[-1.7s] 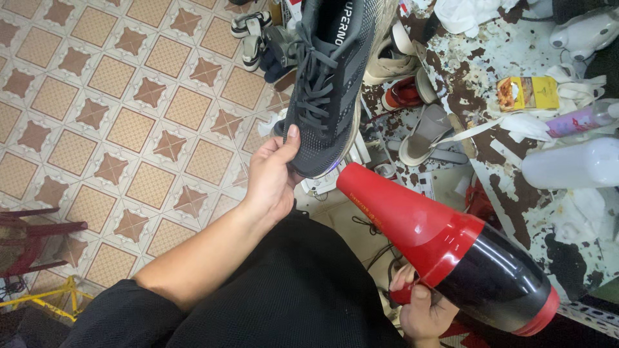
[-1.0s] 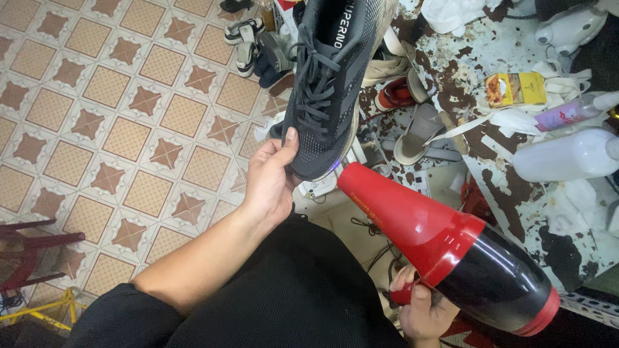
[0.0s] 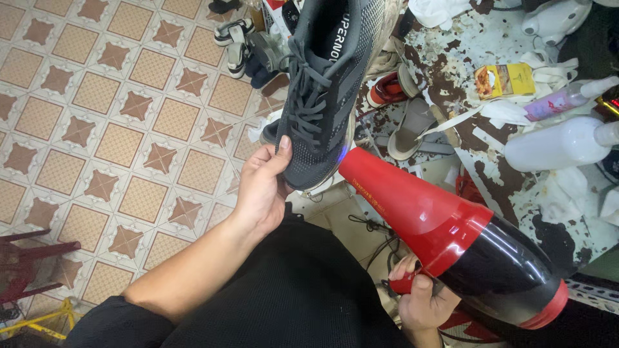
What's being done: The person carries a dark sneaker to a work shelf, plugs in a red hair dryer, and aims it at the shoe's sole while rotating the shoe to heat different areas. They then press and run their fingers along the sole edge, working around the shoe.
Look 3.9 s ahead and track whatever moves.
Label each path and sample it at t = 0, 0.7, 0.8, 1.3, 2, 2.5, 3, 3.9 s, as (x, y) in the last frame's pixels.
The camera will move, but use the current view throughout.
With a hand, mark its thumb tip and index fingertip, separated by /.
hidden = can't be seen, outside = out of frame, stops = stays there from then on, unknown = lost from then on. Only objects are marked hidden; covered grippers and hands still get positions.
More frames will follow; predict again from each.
red and black hair dryer: (458, 238) (461, 241) (462, 242) (465, 242) (469, 241) (467, 241) (460, 242) (444, 248)

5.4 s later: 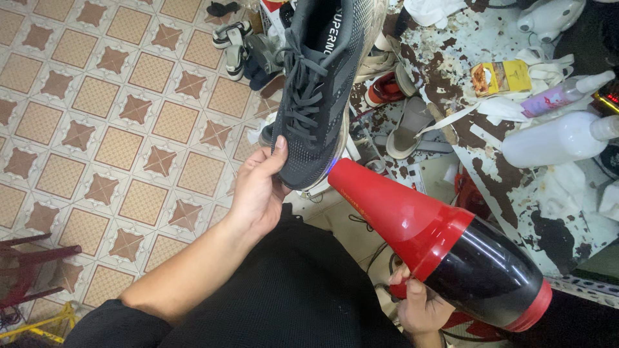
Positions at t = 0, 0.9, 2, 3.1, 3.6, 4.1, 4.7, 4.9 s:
dark grey sneaker: (320, 83) (325, 82) (327, 78) (337, 92) (339, 99) (340, 103) (331, 107) (330, 107)
red and black hair dryer: (443, 245) (446, 244) (453, 236) (461, 239) (465, 243) (467, 243) (458, 237) (453, 232)
left hand: (277, 140)/(285, 155) (281, 138)/(289, 151) (284, 134)/(290, 147) (289, 145)/(293, 160) (291, 150)/(294, 164) (293, 156)/(296, 172) (287, 161)/(291, 177) (284, 162)/(287, 177)
right hand: (414, 279)/(418, 262) (416, 279)/(425, 255) (421, 272)/(429, 248) (427, 276)/(430, 255) (429, 279)/(436, 258) (433, 279)/(437, 258) (429, 276)/(436, 255) (428, 272)/(434, 251)

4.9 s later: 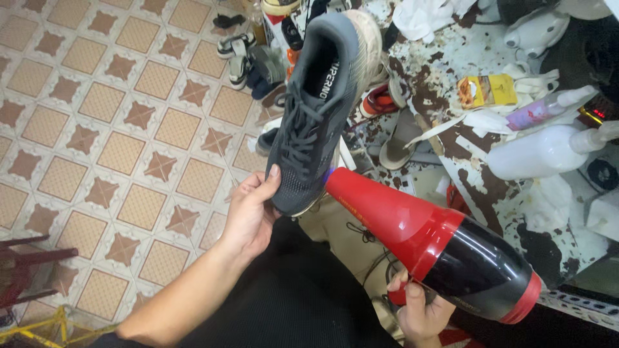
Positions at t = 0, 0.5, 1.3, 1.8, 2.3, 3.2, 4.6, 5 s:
dark grey sneaker: (318, 117) (301, 101) (302, 97) (333, 110) (344, 127) (341, 131) (318, 141) (311, 146)
red and black hair dryer: (438, 244) (439, 182) (497, 240) (488, 272) (509, 260) (510, 234) (467, 74) (485, 59)
left hand: (271, 170)/(275, 184) (254, 137)/(259, 149) (240, 101)/(238, 104) (271, 112)/(269, 115) (286, 131)/(283, 134) (282, 138)/(280, 141) (268, 153)/(267, 162) (263, 157)/(266, 161)
right hand: (413, 283)/(420, 262) (395, 212)/(419, 204) (418, 234)/(419, 223) (429, 262)/(427, 247) (461, 265)/(458, 252) (470, 248)/(467, 237) (448, 116)/(472, 113) (453, 87)/(492, 72)

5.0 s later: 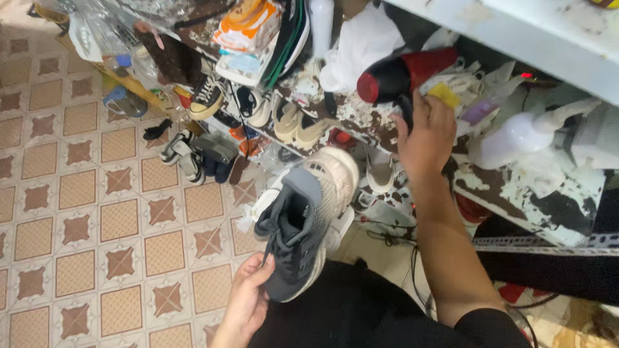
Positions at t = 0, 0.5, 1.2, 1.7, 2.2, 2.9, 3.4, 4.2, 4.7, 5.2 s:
dark grey sneaker: (306, 221) (335, 223) (326, 271) (362, 336) outside (373, 344) outside (324, 329) (430, 346) outside
red and black hair dryer: (401, 77) (430, 206) stops
left hand: (271, 259)/(275, 260) (302, 263)/(312, 258) (307, 314)/(294, 288) (373, 346)/(345, 321) outside outside outside outside/(294, 336) outside/(365, 343) outside/(369, 331)
right hand: (393, 115)/(416, 92) (377, 193)/(358, 153) (343, 208)/(331, 181) (352, 262)/(335, 232) (356, 293)/(339, 259) (347, 272)/(338, 247) (353, 269)/(324, 247) outside/(381, 285) (419, 296)/(423, 261) outside/(401, 306)

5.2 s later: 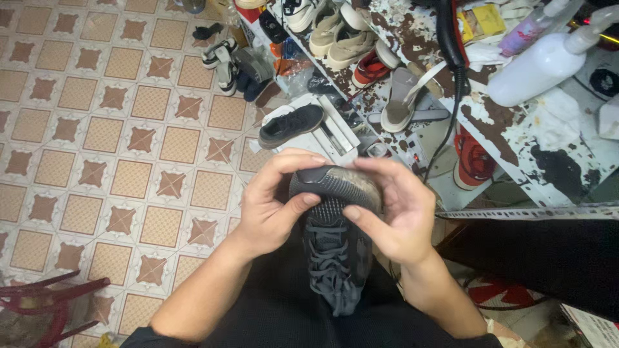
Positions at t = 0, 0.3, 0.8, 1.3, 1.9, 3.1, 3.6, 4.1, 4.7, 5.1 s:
dark grey sneaker: (337, 234) (329, 232) (315, 230) (311, 228) (302, 235) (324, 236) (321, 232) (342, 235) stops
left hand: (321, 197)/(319, 164) (297, 186)/(305, 156) (312, 202)/(309, 164) (305, 202)/(303, 174) (304, 199)/(297, 178) (343, 197)/(334, 161) (346, 192)/(320, 137) (366, 208)/(354, 149) (376, 218)/(362, 169) (371, 212)/(353, 158)
right hand: (344, 208)/(357, 159) (330, 215)/(346, 169) (323, 209)/(341, 167) (309, 207)/(329, 177) (306, 204)/(325, 180) (340, 202)/(352, 161) (345, 198)/(353, 164) (401, 191)/(427, 141) (390, 216)/(412, 164) (386, 208)/(404, 162)

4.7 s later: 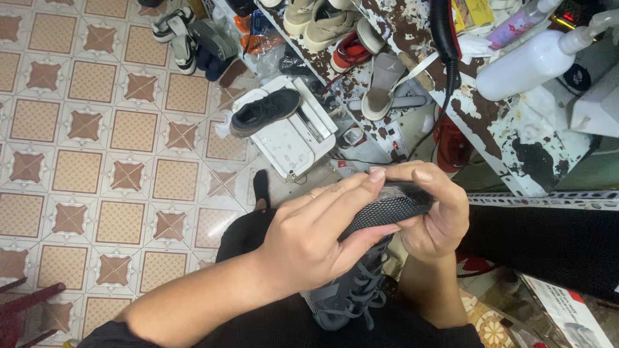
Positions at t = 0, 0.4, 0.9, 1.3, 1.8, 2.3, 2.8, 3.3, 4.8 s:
dark grey sneaker: (360, 256) (356, 253) (357, 248) (359, 250) (347, 247) (337, 250) (334, 246) (330, 246) (325, 245)
left hand: (387, 230)/(374, 180) (381, 223)/(365, 169) (380, 216)/(368, 172) (377, 219)/(378, 178) (348, 213)/(364, 189) (340, 210)/(358, 191) (347, 216)/(344, 179) (337, 212)/(349, 188) (334, 203)/(336, 178)
right hand: (399, 225)/(422, 171) (395, 218)/(413, 168) (397, 216)/(413, 171) (395, 218)/(402, 169) (362, 211)/(382, 177) (350, 209)/(371, 188) (357, 216)/(374, 188) (354, 218)/(393, 182) (336, 204)/(356, 169)

